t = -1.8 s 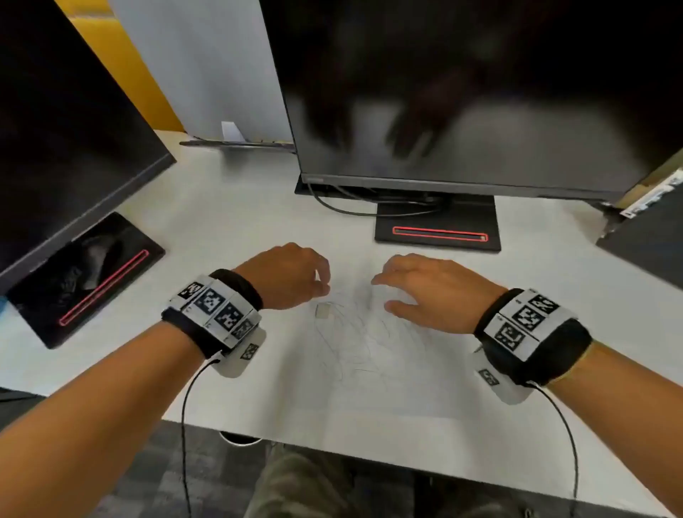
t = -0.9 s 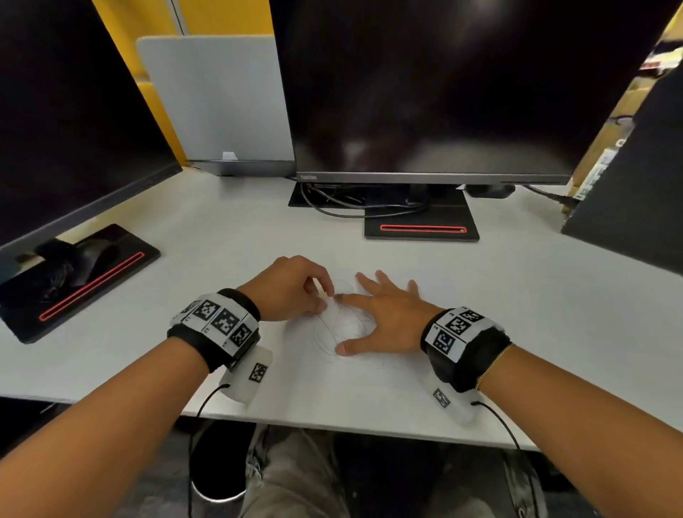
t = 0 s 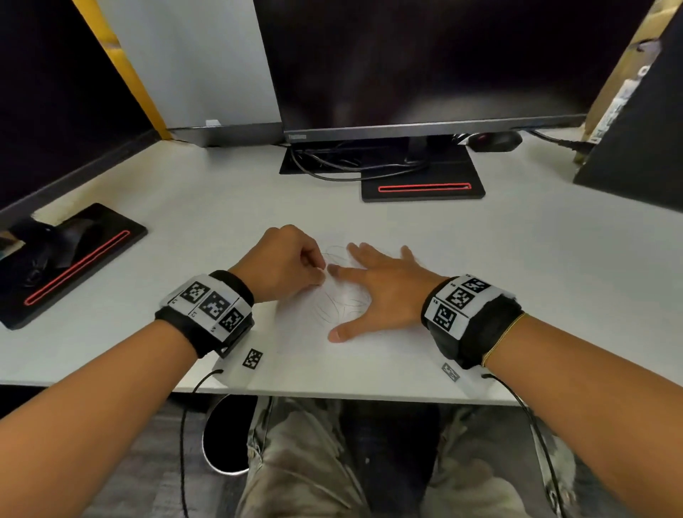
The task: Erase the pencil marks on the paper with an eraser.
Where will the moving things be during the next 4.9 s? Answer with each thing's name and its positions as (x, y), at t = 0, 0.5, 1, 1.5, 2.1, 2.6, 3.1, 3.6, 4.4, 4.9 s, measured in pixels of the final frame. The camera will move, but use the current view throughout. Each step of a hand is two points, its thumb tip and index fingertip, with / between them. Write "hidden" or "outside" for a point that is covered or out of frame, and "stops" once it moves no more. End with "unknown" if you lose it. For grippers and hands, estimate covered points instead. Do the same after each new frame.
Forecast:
left hand: (322, 276)/(323, 272) (327, 284)/(320, 282) (337, 296)/(331, 295) (341, 315)/(339, 313) (333, 312)/(332, 312) (331, 319)/(332, 321) (329, 327)/(333, 331) (339, 319)/(338, 322) (332, 321)/(335, 329) (333, 310)/(334, 316)
right hand: (332, 335)/(332, 262) (331, 338)/(332, 261) (332, 344)/(330, 265) (332, 346)/(329, 270) (333, 351)/(330, 262) stops

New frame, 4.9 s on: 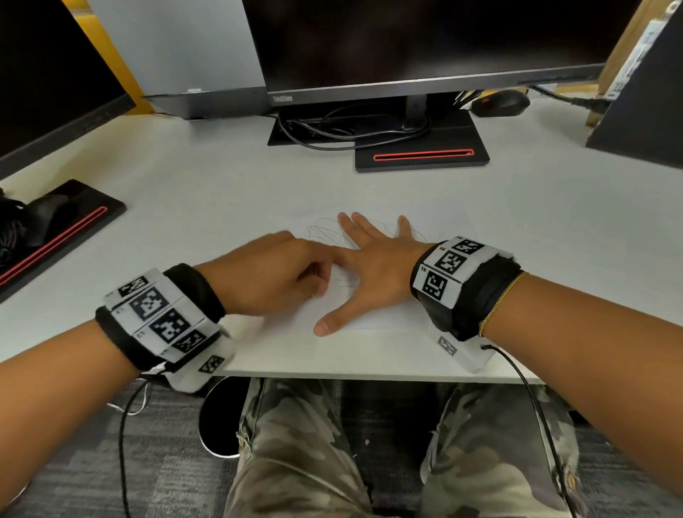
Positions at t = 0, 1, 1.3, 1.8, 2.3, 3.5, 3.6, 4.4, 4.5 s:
white paper with pencil scribbles: (371, 267) (367, 270) (357, 272) stops
left hand: (323, 284)/(323, 291) (310, 264)/(314, 268) (316, 289)/(320, 289) (314, 303)/(319, 308) (311, 307)/(315, 308) (317, 270)/(312, 278) (326, 291)/(322, 299) (323, 280)/(320, 289) (317, 269)/(315, 277)
right hand: (322, 330)/(314, 240) (325, 327)/(314, 243) (316, 330)/(304, 251) (315, 333)/(300, 249) (315, 333)/(300, 248) (314, 335)/(303, 246) (315, 334)/(308, 240) (314, 334)/(311, 236) (315, 328)/(311, 234)

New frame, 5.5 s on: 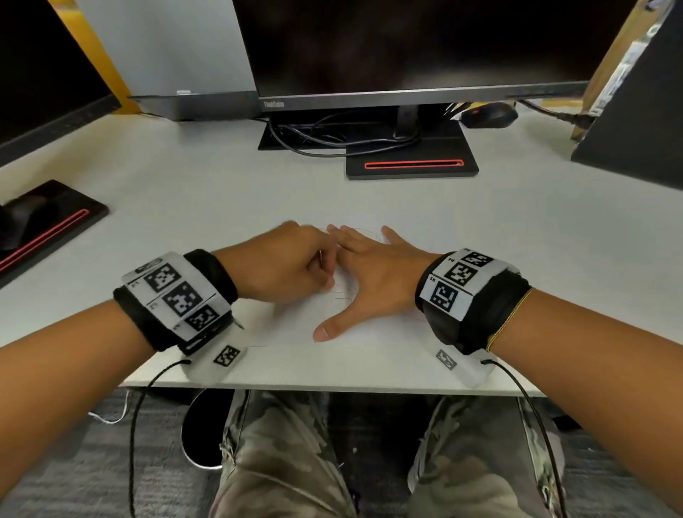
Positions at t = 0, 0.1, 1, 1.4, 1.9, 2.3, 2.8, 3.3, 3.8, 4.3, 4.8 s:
small white eraser: hidden hidden hidden hidden hidden hidden (306, 235) (317, 246) hidden hidden hidden
white paper with pencil scribbles: (354, 284) (354, 285) (354, 285) (353, 284) (352, 285) (353, 286) (343, 282) (337, 283) (330, 284) stops
left hand: (331, 282)/(328, 282) (331, 297)/(330, 294) (316, 276)/(315, 277) (315, 276)/(317, 275) (305, 270)/(304, 271) (311, 290)/(315, 293) (295, 234)/(302, 229) (302, 311)/(286, 241) (304, 321)/(287, 238) (304, 323)/(274, 233) (305, 321)/(273, 233)
right hand: (318, 334)/(315, 246) (319, 335)/(317, 246) (318, 335)/(320, 237) (316, 335)/(317, 241) (317, 338)/(317, 240) (318, 340)/(315, 239) (301, 281)/(310, 230) (316, 249)/(309, 243) (296, 257)/(295, 260) (285, 244)/(287, 248) (288, 232)/(290, 236)

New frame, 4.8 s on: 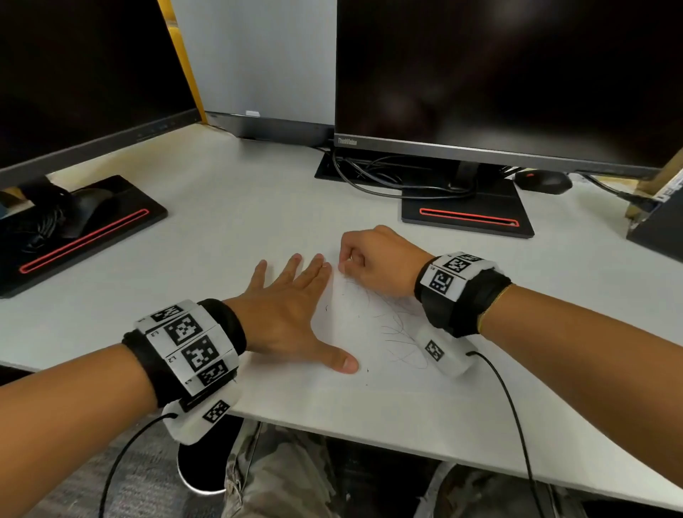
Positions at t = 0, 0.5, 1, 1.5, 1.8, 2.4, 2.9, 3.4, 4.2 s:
small white eraser: hidden hidden hidden (368, 296) hidden hidden hidden hidden (402, 321)
white paper with pencil scribbles: (384, 324) (387, 324) (388, 324) (417, 332) (419, 331) (425, 334) (435, 338) (440, 342) (437, 329)
left hand: (358, 365)/(327, 264) (359, 365)/(332, 265) (356, 364)/(332, 265) (380, 368)/(355, 269) (380, 365)/(350, 268) (381, 366)/(347, 266) (382, 371)/(347, 267) (385, 378)/(367, 276) (380, 353)/(381, 284)
right hand: (343, 266)/(344, 270) (344, 284)/(342, 287) (351, 289)/(349, 292) (363, 299)/(364, 299) (363, 287)/(362, 290) (374, 304)/(372, 306) (384, 328)/(382, 330) (387, 311)/(383, 315) (399, 315)/(398, 319)

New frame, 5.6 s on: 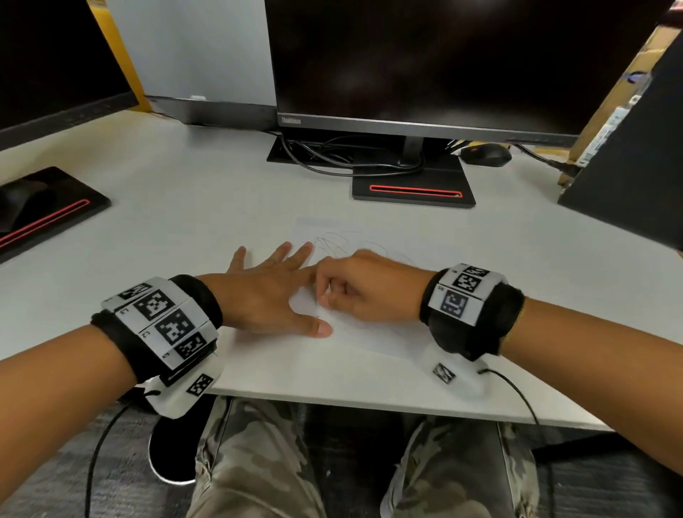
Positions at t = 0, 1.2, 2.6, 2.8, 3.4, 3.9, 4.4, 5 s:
small white eraser: (326, 299) (339, 285) (367, 304) (363, 306) (349, 312) (339, 318) (338, 320) (346, 290)
left hand: (331, 330)/(333, 261) (337, 278)/(346, 284) (360, 302)/(366, 305) (359, 317)/(364, 322) (358, 303)/(352, 308) (350, 306)/(348, 318) (346, 305)/(347, 318) (353, 281)/(354, 289)
right hand: (329, 294)/(328, 298) (352, 326)/(336, 263) (347, 345)/(331, 276) (348, 350)/(338, 262) (348, 351)/(332, 276) (347, 354)/(333, 270) (346, 354)/(332, 266) (350, 338)/(335, 261)

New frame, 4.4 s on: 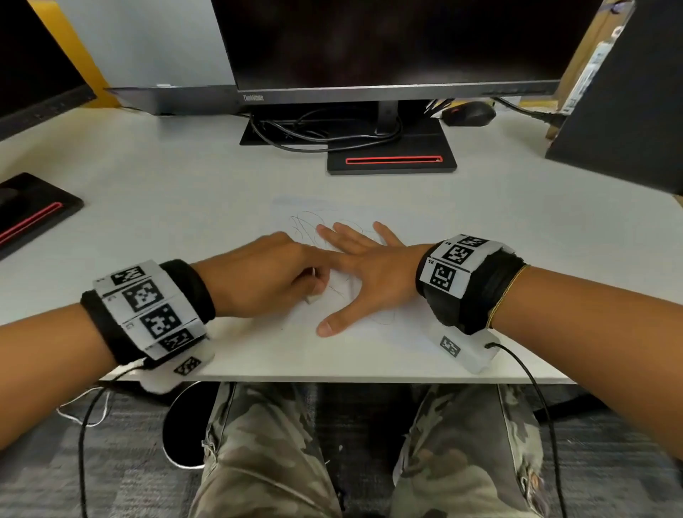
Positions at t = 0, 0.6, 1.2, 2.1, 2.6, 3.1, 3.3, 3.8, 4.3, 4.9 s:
small white eraser: (313, 298) (319, 267) (318, 279) (318, 296) (308, 300) hidden hidden hidden hidden (291, 299)
white paper with pencil scribbles: (359, 274) (361, 273) (361, 275) (359, 275) (361, 277) (360, 280) (359, 279) (347, 279) stops
left hand: (321, 282)/(321, 295) (327, 257)/(326, 265) (334, 265)/(329, 273) (322, 280)/(321, 286) (314, 281)/(312, 288) (278, 276)/(274, 280) (265, 270)/(260, 276) (307, 285)/(310, 282) (310, 278)/(314, 281) (298, 288)/(299, 291)
right hand: (323, 331)/(307, 245) (327, 314)/(310, 239) (326, 316)/(311, 252) (323, 321)/(312, 232) (321, 322)/(300, 243) (317, 324)/(299, 243) (317, 323)/(298, 243) (304, 318)/(295, 235) (303, 317)/(291, 258) (305, 319)/(296, 232)

